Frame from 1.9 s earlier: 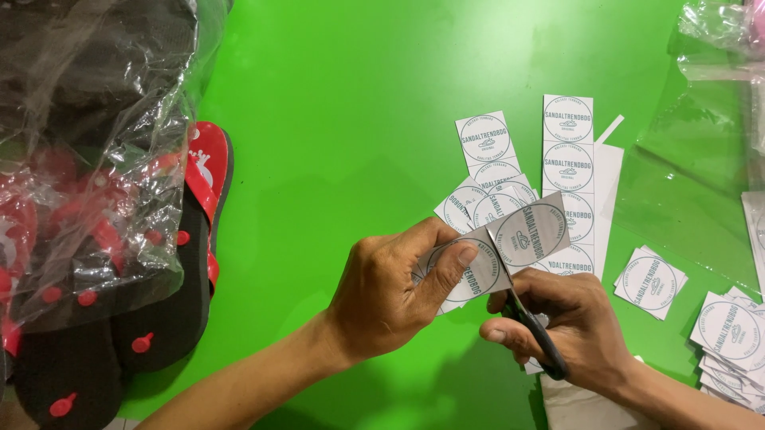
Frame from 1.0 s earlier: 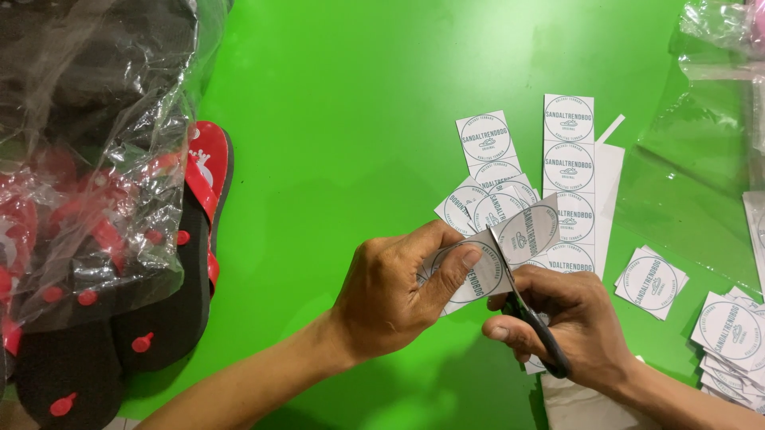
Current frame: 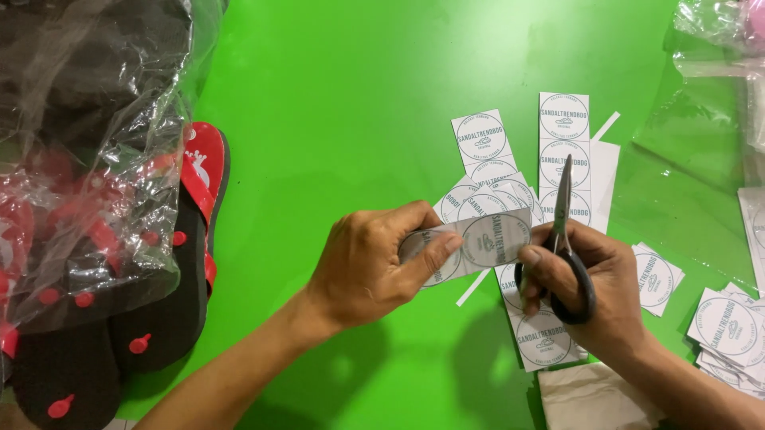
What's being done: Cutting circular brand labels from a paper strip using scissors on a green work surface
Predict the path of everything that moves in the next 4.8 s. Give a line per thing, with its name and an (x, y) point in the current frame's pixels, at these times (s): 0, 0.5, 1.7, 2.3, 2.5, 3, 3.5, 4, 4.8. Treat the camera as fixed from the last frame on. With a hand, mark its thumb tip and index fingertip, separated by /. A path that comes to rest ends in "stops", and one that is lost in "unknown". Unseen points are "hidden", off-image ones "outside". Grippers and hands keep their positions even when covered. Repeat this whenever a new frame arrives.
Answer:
black-handled scissors: (559, 248) (504, 311) stops
paper strip of round labels: (469, 245) (441, 207) (462, 231) (462, 231) (461, 231) (462, 231) (467, 236) (469, 238) (474, 244)
left hand: (457, 243)/(436, 248) (416, 208)/(401, 229) (439, 229)/(424, 237) (440, 232)/(424, 240) (440, 232)/(424, 239) (440, 229)/(427, 240) (445, 237)/(431, 244) (448, 237)/(431, 246) (454, 242)/(439, 251)
right hand: (525, 257)/(522, 256) (478, 351)/(478, 322) (475, 349)/(478, 317) (478, 348)/(480, 319) (476, 346)/(482, 320) (473, 340)/(483, 323) (474, 338)/(482, 319) stops

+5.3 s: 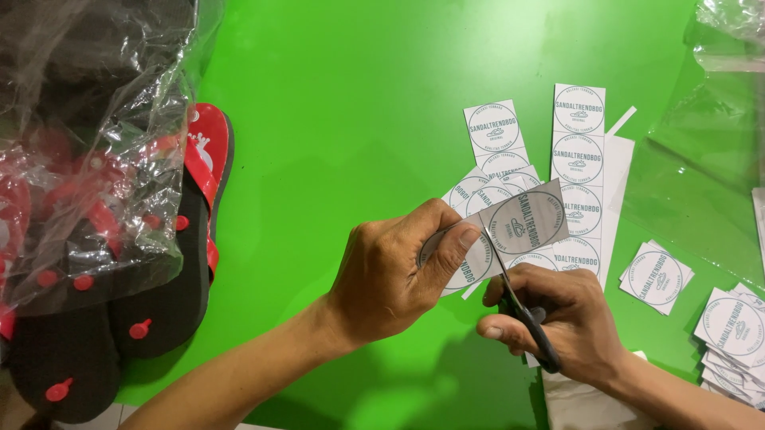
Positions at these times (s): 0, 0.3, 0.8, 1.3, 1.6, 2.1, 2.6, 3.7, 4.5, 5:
black-handled scissors: (518, 306) (518, 307) (520, 307) (522, 307) (522, 306) (519, 294) (561, 258) (521, 313) stops
paper strip of round labels: (490, 236) (489, 236) (493, 246) (488, 251) (471, 262) (469, 255) (479, 253) (497, 215) (503, 222) (504, 222)
square paper brand label: hidden hidden (531, 230) (529, 229) (532, 231) (508, 217) (508, 217) hidden hidden hidden
left hand: (469, 233)/(454, 243) (470, 234)/(452, 245) (476, 243)/(461, 251) (479, 247)/(461, 257) (478, 244)/(460, 257) (476, 235)/(465, 249) (486, 252)/(458, 253) (469, 244)/(442, 267) (473, 250)/(441, 272) (476, 250)/(446, 270)
right hand: (484, 329)/(493, 313) (485, 332)/(491, 311) (486, 329)/(492, 308) (488, 328)/(492, 307) (486, 324)/(493, 307) (483, 311)/(498, 316) (521, 270)/(521, 263) (494, 347)/(489, 311) (498, 343)/(494, 310) (498, 342)/(493, 308)

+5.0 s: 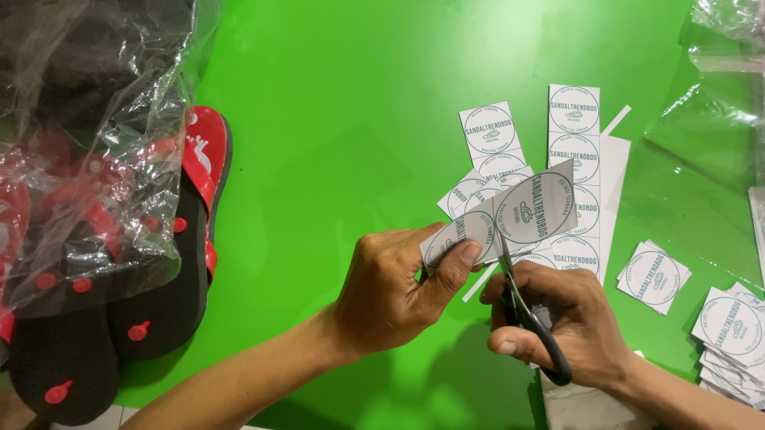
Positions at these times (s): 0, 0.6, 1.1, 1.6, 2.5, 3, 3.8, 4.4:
black-handled scissors: (522, 311) (523, 308) (522, 306) (523, 306) (529, 302) (530, 301) (530, 299) (528, 295)
paper strip of round labels: (500, 222) (498, 221) (497, 220) (496, 219) (501, 236) (494, 246) (479, 253) (476, 250)
left hand: (471, 251)/(442, 271) (470, 251)/(444, 271) (468, 251)/(448, 268) (470, 251)/(474, 260) (477, 255)/(444, 283) (470, 247)/(439, 274) stops
right hand: (495, 342)/(490, 309) (492, 335)/(495, 311) (490, 327)/(499, 315) (491, 334)/(495, 310) (493, 324)/(502, 310) (495, 322)/(495, 301) (491, 313)/(501, 311) (490, 308)/(501, 311)

